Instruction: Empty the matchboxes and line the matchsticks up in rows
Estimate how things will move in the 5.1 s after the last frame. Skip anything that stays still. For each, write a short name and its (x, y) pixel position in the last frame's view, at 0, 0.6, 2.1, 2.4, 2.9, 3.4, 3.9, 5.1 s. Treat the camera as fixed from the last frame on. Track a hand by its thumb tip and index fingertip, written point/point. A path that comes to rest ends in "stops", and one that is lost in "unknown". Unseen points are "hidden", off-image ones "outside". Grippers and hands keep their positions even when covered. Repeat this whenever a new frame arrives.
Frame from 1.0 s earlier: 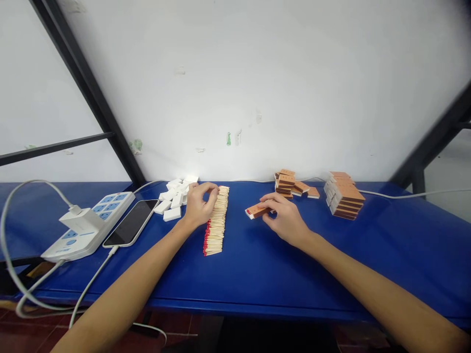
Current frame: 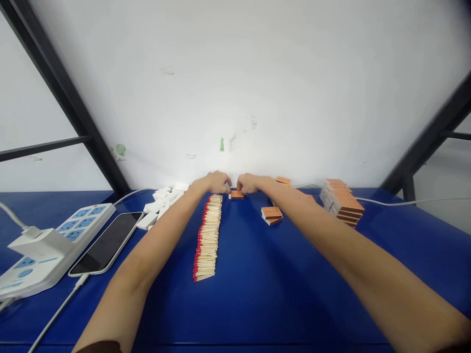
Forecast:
orange matchbox sleeve: (237, 195) (233, 198) (296, 191) (295, 190) (298, 193) stops
orange matchbox sleeve: (272, 212) (272, 212) (272, 212) (272, 212) (268, 212) (265, 212) (248, 203) (248, 198)
white matchbox tray: (230, 196) (226, 199) (234, 196) (234, 194) (198, 187) (180, 189) hidden (182, 187)
left hand: (230, 194)/(230, 187) (226, 202)/(226, 195) (226, 198)/(228, 194) (228, 197)/(228, 191) (193, 191)/(188, 191) (176, 188)/(173, 186) (222, 191)/(224, 190) (233, 205)/(237, 197)
right hand: (244, 196)/(240, 195) (241, 201)/(235, 197) (300, 189)/(301, 190) (299, 187)/(292, 186) (269, 221)/(261, 210) (268, 218)/(260, 206) (245, 204)/(244, 194) (248, 203)/(246, 199)

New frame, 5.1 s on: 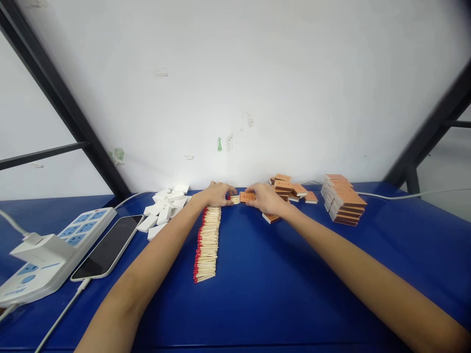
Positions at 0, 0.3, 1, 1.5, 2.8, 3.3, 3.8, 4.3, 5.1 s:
orange matchbox sleeve: (248, 197) (246, 194) (244, 196) (240, 199) (283, 184) stops
white matchbox tray: hidden hidden (235, 195) (232, 199) (230, 192) (191, 187) (174, 190) hidden hidden
left hand: (233, 204)/(237, 196) (236, 193)/(239, 192) (239, 194)/(237, 196) (231, 206)/(231, 197) (223, 197)/(222, 189) (186, 192)/(185, 186) (168, 192)/(167, 183) (206, 193)/(212, 188) (223, 202)/(223, 204)
right hand: (247, 202)/(245, 198) (247, 199)/(243, 192) (242, 199)/(238, 188) (239, 205)/(236, 194) (297, 170)/(304, 166) (298, 190)/(286, 185) (276, 214)/(269, 213) (276, 222)/(268, 216) (244, 211)/(242, 216)

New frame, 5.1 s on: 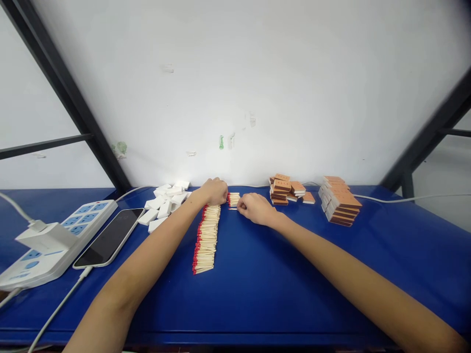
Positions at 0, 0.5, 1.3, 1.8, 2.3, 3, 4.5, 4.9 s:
orange matchbox sleeve: hidden hidden hidden hidden (261, 217) (258, 213) (242, 200) (243, 204)
left hand: (223, 199)/(223, 201) (224, 199)/(223, 200) (198, 192)/(197, 188) (195, 202)/(195, 198) (188, 200)/(190, 197) (249, 207)/(250, 210) (237, 198)/(235, 201) (237, 205)/(234, 204)
right hand: (243, 208)/(241, 213) (242, 205)/(242, 208) (241, 206)/(240, 206) (254, 211)/(251, 203) (263, 222)/(255, 209) (254, 215)/(251, 209) (243, 204)/(240, 196) (244, 208)/(241, 204)

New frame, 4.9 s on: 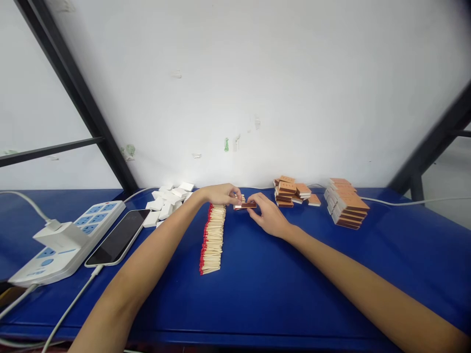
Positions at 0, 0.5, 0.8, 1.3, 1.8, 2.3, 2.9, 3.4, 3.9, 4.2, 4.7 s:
orange matchbox sleeve: (248, 205) (245, 207) (245, 207) (247, 207) (253, 206) (256, 204) (256, 204) (249, 222) (241, 219) (267, 190) (305, 206)
white matchbox tray: (238, 206) (237, 207) (237, 207) (237, 206) (240, 206) (240, 205) (239, 202) (222, 181) (195, 185) (195, 176) (179, 196)
left hand: (242, 206)/(240, 205) (238, 213)/(239, 206) (239, 214)/(238, 205) (239, 213)/(237, 205) (237, 212)/(238, 205) (237, 212)/(238, 203) (236, 208)/(236, 200) (220, 185)/(216, 182) (195, 189)/(193, 183) (198, 183)/(198, 176) (184, 199)/(183, 192)
right hand: (250, 209)/(247, 205) (251, 212)/(248, 210) (251, 212)/(248, 209) (252, 211)/(248, 209) (259, 210)/(250, 204) (262, 208)/(252, 203) (261, 209)/(252, 203) (255, 227)/(249, 222) (246, 225)/(241, 219) (270, 199)/(268, 194) (310, 213)/(309, 210)

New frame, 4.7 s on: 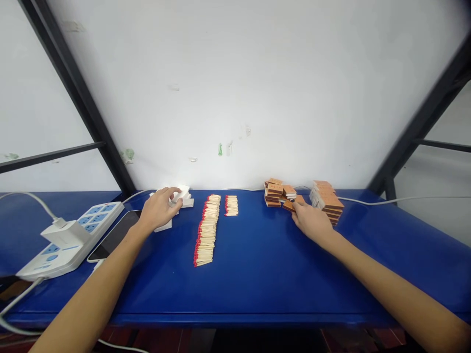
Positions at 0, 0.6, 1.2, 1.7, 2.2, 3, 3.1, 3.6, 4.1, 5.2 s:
stack of orange matchboxes: (330, 209) (324, 204) (325, 210) (279, 216) (264, 208) stops
orange matchbox: hidden hidden hidden hidden hidden (244, 214) (244, 211) (234, 211) (234, 206) (236, 205)
left hand: (180, 199)/(180, 193) (176, 199)/(173, 197) (186, 201)/(185, 203) (191, 204)/(191, 206) (192, 205)/(192, 209) (239, 230)/(242, 215) (239, 219)/(241, 214) (225, 214)/(232, 211) (231, 214)/(233, 198) (232, 209)/(231, 202)
right hand: (294, 212)/(294, 209) (315, 210)/(334, 202) (318, 216)/(333, 203) (278, 226)/(279, 204) (264, 213)/(264, 195) (246, 211)/(249, 210) (246, 207)/(248, 206) (244, 208)/(249, 210) (241, 209)/(247, 207) (246, 205)/(248, 201)

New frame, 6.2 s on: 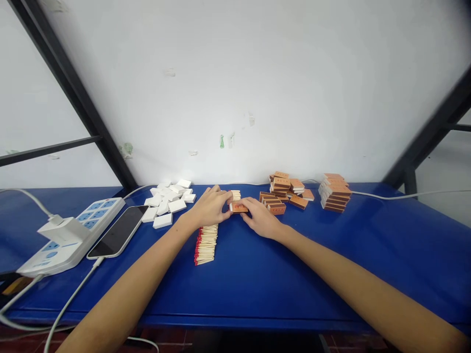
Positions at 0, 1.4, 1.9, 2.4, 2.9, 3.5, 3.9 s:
right hand: (243, 214)/(234, 207) (243, 213)/(237, 207) (244, 211)/(242, 214) (247, 211)/(242, 213) (250, 211)/(244, 212) stops

